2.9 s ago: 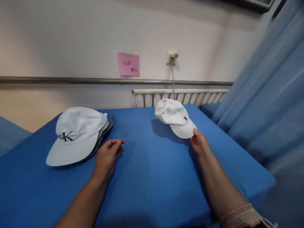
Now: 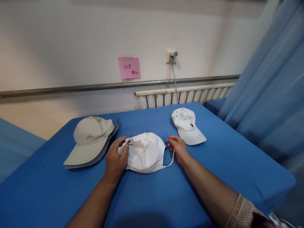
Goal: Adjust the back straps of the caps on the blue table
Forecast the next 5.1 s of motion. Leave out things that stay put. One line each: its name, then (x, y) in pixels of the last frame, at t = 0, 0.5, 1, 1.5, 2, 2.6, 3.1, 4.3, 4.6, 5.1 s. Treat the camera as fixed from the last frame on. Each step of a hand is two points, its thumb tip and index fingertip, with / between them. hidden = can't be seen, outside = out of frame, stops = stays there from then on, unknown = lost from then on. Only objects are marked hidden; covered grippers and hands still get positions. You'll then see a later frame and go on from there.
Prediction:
white cap with black CK logo: (144, 153) (143, 147) (141, 142) (144, 142) (140, 140) (140, 141) (136, 143) (142, 147) (142, 146) (140, 145)
left hand: (128, 146)/(128, 138) (149, 162)/(152, 147) (130, 150)/(134, 147) (148, 163)/(154, 159) (146, 160)/(149, 150) (154, 166)/(154, 154) (152, 159)/(152, 151) (155, 184)/(155, 178) (151, 166)/(152, 167) (150, 161)/(149, 164)
right hand: (169, 139)/(169, 138) (164, 146)/(162, 144) (166, 143)/(164, 142) (161, 155)/(156, 151) (158, 152)/(153, 146) (159, 152)/(155, 150) (156, 158)/(149, 150) (156, 159)/(153, 158) (155, 159)/(153, 157) (154, 158)/(152, 154)

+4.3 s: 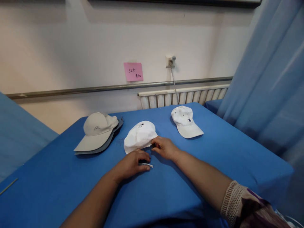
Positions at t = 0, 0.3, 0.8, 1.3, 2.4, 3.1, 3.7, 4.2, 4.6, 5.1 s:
left hand: (151, 169)/(152, 164) (149, 152)/(150, 155) (147, 147)/(147, 152) (148, 148)/(148, 150) (146, 152)/(146, 155) (147, 152)/(146, 155) (147, 152)/(146, 154) (146, 151)/(146, 154) (147, 151)/(146, 155) (148, 150)/(147, 150)
right hand: (154, 149)/(151, 148) (153, 149)/(150, 146) (152, 148)/(150, 144) (152, 150)/(149, 147) (152, 153)/(148, 151) (151, 153)/(148, 151) (151, 152)/(149, 150) (151, 154)/(150, 153) (150, 155)/(149, 153) (150, 152)/(150, 151)

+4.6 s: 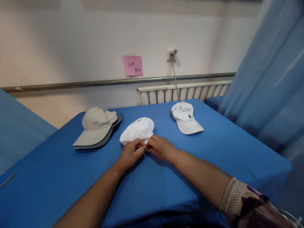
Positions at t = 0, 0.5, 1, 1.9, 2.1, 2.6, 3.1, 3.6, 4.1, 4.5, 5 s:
left hand: (146, 147)/(145, 151) (147, 145)/(146, 146) (144, 144)/(146, 144) (144, 141)/(144, 142) (143, 141)/(146, 141) (146, 142)/(146, 143) (146, 144)/(148, 146) (146, 144)/(147, 144) (147, 143)/(148, 143) (146, 143)/(146, 143) (147, 143)/(146, 140)
right hand: (149, 150)/(148, 149) (149, 147)/(149, 146) (149, 147)/(149, 145) (151, 145)/(151, 142) (151, 144)/(151, 142) (150, 146)/(150, 144) (150, 147)/(150, 145) (149, 148)/(147, 145) (149, 146)/(148, 144) (152, 144)/(151, 143) (152, 143)/(151, 143)

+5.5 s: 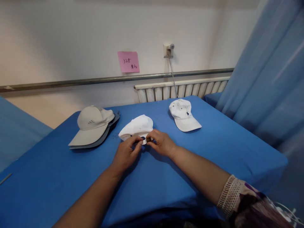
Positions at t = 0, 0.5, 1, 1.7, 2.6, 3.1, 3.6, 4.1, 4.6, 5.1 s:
right hand: (148, 144)/(147, 142) (146, 146)/(146, 145) (147, 144)/(146, 143) (146, 145)/(145, 143) (146, 144)/(145, 142) (146, 141)/(147, 133) (145, 142)/(143, 137) (145, 141)/(144, 139) stops

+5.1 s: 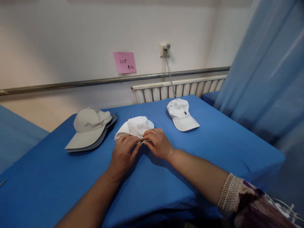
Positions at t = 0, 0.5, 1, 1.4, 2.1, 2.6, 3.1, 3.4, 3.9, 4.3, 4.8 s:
white cap with black CK logo: (135, 128) (135, 128) (136, 128) (141, 135) (144, 132) (150, 129) (151, 128) (151, 129) (152, 126) (152, 137) (152, 139)
left hand: (141, 144)/(143, 141) (142, 144)/(144, 142) (139, 146)/(141, 141) (130, 141)/(130, 138) (141, 144)/(134, 128) (137, 143)/(135, 133) (150, 136)/(149, 130) (148, 137)/(149, 137) (140, 130)/(140, 130) (148, 145)/(148, 147) (132, 136)/(130, 136)
right hand: (143, 142)/(142, 142) (145, 142)/(143, 142) (150, 143)/(145, 143) (153, 142)/(150, 144) (148, 143)/(148, 144) (170, 133)/(167, 130) (166, 124)/(163, 123) (164, 125)/(163, 126) (168, 121)/(166, 121) (168, 121)/(166, 121) (178, 115)/(177, 114)

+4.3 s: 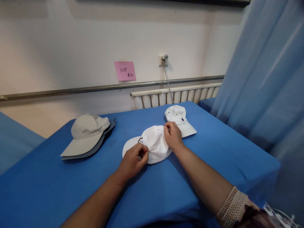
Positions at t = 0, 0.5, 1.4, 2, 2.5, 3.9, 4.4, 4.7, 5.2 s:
white cap with black CK logo: (150, 144) (150, 146) (143, 143) (145, 143) (144, 120) (175, 113) (177, 115) stops
left hand: (146, 153)/(146, 154) (131, 143)/(128, 143) (123, 144)/(119, 146) (125, 143)/(126, 144) (130, 135)/(129, 131) (169, 123)/(169, 123) unknown
right hand: (166, 128)/(164, 128) (176, 122)/(175, 121) (169, 132)/(170, 134) (175, 129)/(177, 127) (157, 137)/(157, 137) (189, 117)/(189, 116) (192, 121)/(191, 119) (191, 122)/(190, 119) (194, 121)/(192, 118)

